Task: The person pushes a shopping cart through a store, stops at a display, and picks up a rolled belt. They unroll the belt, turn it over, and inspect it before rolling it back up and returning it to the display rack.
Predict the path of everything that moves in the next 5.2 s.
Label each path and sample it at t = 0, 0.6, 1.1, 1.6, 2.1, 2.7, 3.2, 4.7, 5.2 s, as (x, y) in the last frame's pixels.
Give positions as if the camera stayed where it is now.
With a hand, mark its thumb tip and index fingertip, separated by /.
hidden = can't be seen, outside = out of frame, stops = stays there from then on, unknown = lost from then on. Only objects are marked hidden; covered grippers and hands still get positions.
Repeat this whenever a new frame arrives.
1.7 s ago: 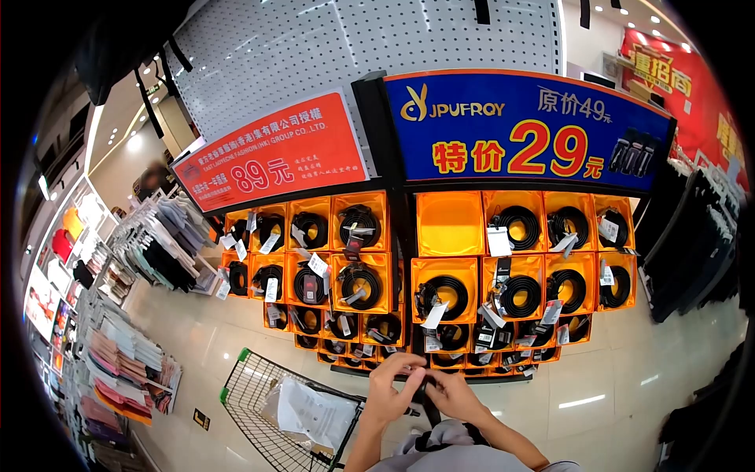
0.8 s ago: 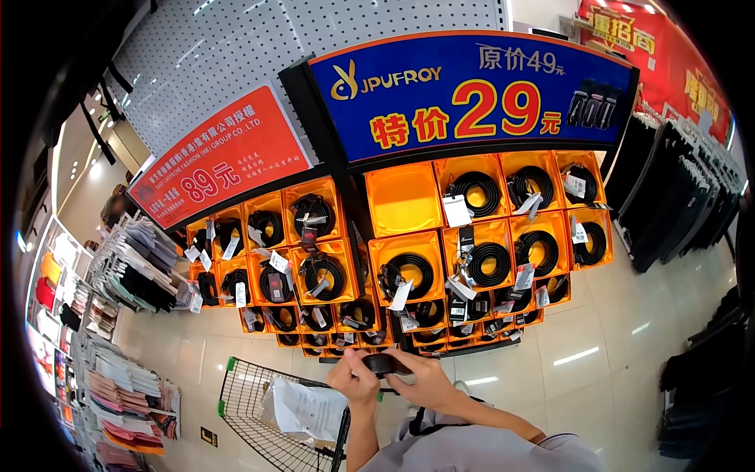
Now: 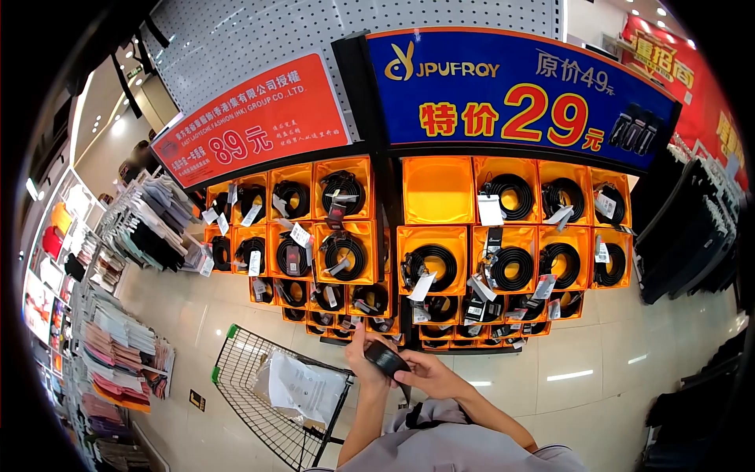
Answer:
black leather belt: (386, 360) (397, 366) (393, 372) (398, 369) (408, 368) (386, 383) (379, 395) (482, 441) (454, 438)
left hand: (353, 325)/(377, 345) (382, 344)/(392, 350) (359, 338)/(378, 362) (358, 322)/(373, 348) (401, 364)/(405, 354) (356, 349)/(380, 369) (350, 365)/(376, 378) (480, 436)/(467, 425) (427, 435)/(449, 417)
right hand: (397, 378)/(386, 366) (397, 376)/(393, 370) (398, 384)/(393, 377) (399, 384)/(395, 381) (399, 378)/(401, 382) (385, 397)/(390, 404) (376, 400)/(388, 416) (481, 451)/(463, 427) (456, 445)/(443, 443)

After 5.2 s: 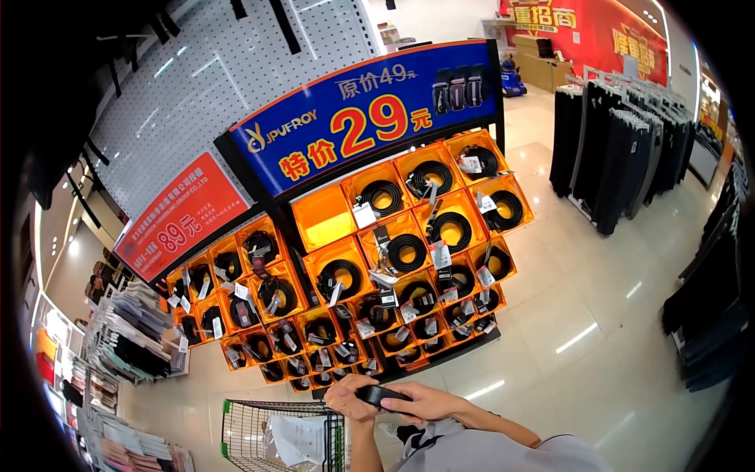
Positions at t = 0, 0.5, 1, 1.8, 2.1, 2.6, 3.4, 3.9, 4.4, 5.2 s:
black leather belt: (381, 396) (377, 398) (409, 387) (392, 380) (404, 383) (394, 391) (403, 376) (390, 368) (384, 371) (399, 363)
left hand: (341, 389)/(373, 380) (314, 382)/(364, 384) (407, 384)/(409, 372) (336, 354)/(390, 367) (349, 355)/(398, 369) (408, 385)/(401, 380) (352, 340)/(385, 357) (391, 351)/(386, 354) (353, 347)/(373, 354) (394, 368)/(384, 353)
right hand: (384, 402)/(379, 407) (380, 410)/(387, 418) (401, 391)/(408, 405) (394, 404)/(390, 406) (403, 414)/(405, 410) (386, 409)/(399, 407) (395, 399)/(411, 398) (386, 392)/(395, 389) (381, 396)/(380, 383) (400, 370)/(402, 357)

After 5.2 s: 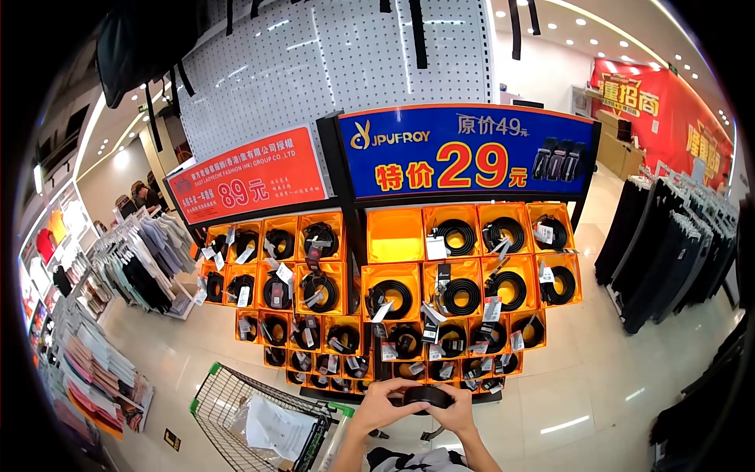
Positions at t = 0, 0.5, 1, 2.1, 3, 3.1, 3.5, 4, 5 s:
black leather belt: (427, 398) (411, 416) (417, 417) (425, 388) (408, 408) (408, 409) (400, 416) (407, 426) (426, 410)
left hand: (424, 401)/(417, 384) (403, 428)/(402, 410) (406, 428)/(404, 408) (416, 397)/(409, 373) (380, 375)/(393, 392) (380, 377)/(394, 392) (370, 379)/(396, 397) (401, 395)/(408, 410) (411, 417)/(415, 395)
right hand: (424, 405)/(431, 393) (413, 423)/(416, 410) (415, 424)/(417, 413) (422, 405)/(426, 384) (400, 421)/(407, 403) (401, 425)/(407, 404) (396, 439)/(394, 420) (396, 447)/(398, 447) (414, 429)/(424, 429)

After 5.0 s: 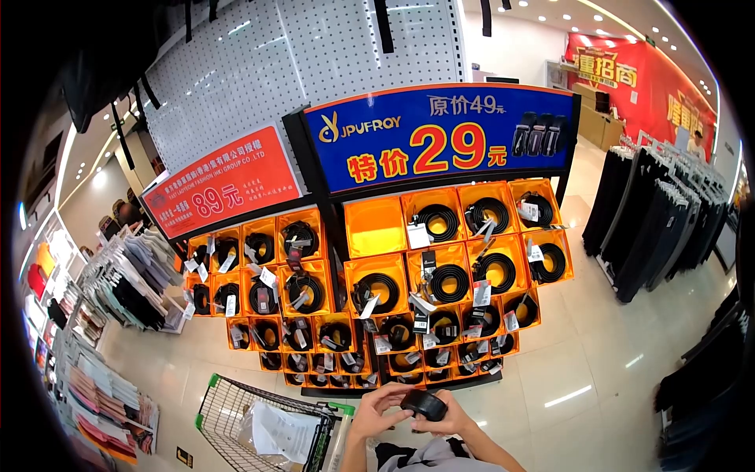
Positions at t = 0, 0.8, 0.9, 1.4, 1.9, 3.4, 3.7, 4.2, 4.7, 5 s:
black leather belt: (423, 405) (394, 422) (393, 421) (406, 409) (402, 423) (405, 408) (411, 412) (406, 418) (402, 410) (399, 410)
left hand: (409, 413)/(411, 390) (371, 394)/(391, 408) (362, 387)/(387, 407) (383, 384)/(402, 396) (391, 399)/(398, 407) (370, 374)/(397, 391) (388, 385)/(405, 398) (386, 394)/(396, 402) (366, 382)/(390, 394) (361, 379)/(389, 395)
right hand: (413, 426)/(424, 425) (391, 448)/(389, 442) (393, 447)/(387, 442) (394, 426)/(404, 423) (395, 442)/(400, 439) (397, 428)/(400, 422) (403, 428)/(408, 423) (399, 437)/(405, 433) (398, 429)/(399, 419) (394, 429)/(394, 422)

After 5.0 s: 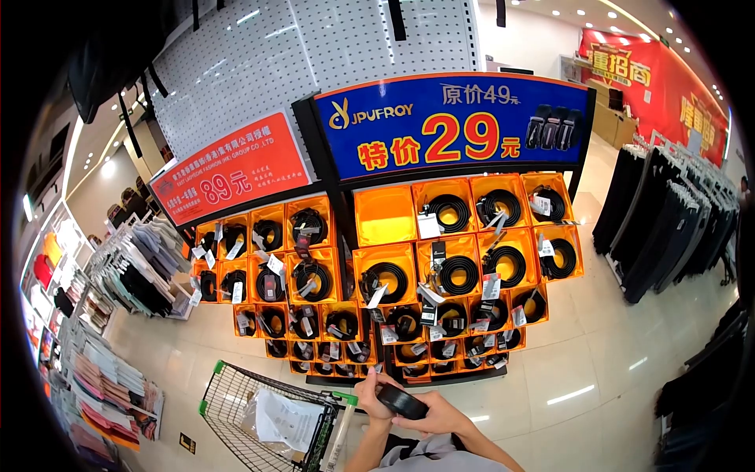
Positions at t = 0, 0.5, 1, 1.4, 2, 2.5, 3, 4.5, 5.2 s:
left hand: (366, 369)/(393, 387) (398, 379)/(403, 388) (375, 375)/(395, 391) (379, 365)/(394, 382) (404, 385)/(402, 389) (368, 371)/(389, 387) (391, 376)/(403, 390) (391, 381)/(401, 388) (362, 365)/(386, 382)

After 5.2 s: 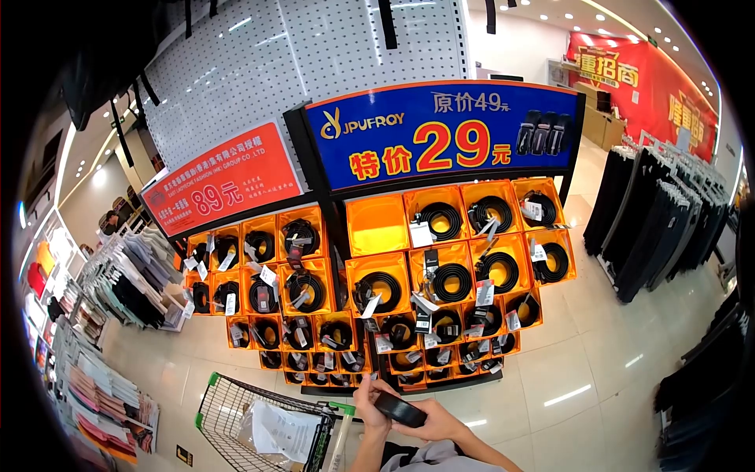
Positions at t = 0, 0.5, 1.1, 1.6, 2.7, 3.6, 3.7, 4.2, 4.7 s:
left hand: (359, 375)/(384, 391) (395, 392)/(398, 397) (364, 376)/(386, 394) (390, 385)/(394, 397) (360, 378)/(381, 393) (364, 391)/(379, 395) (361, 391)/(380, 394) (345, 379)/(374, 394) (373, 387)/(388, 399)

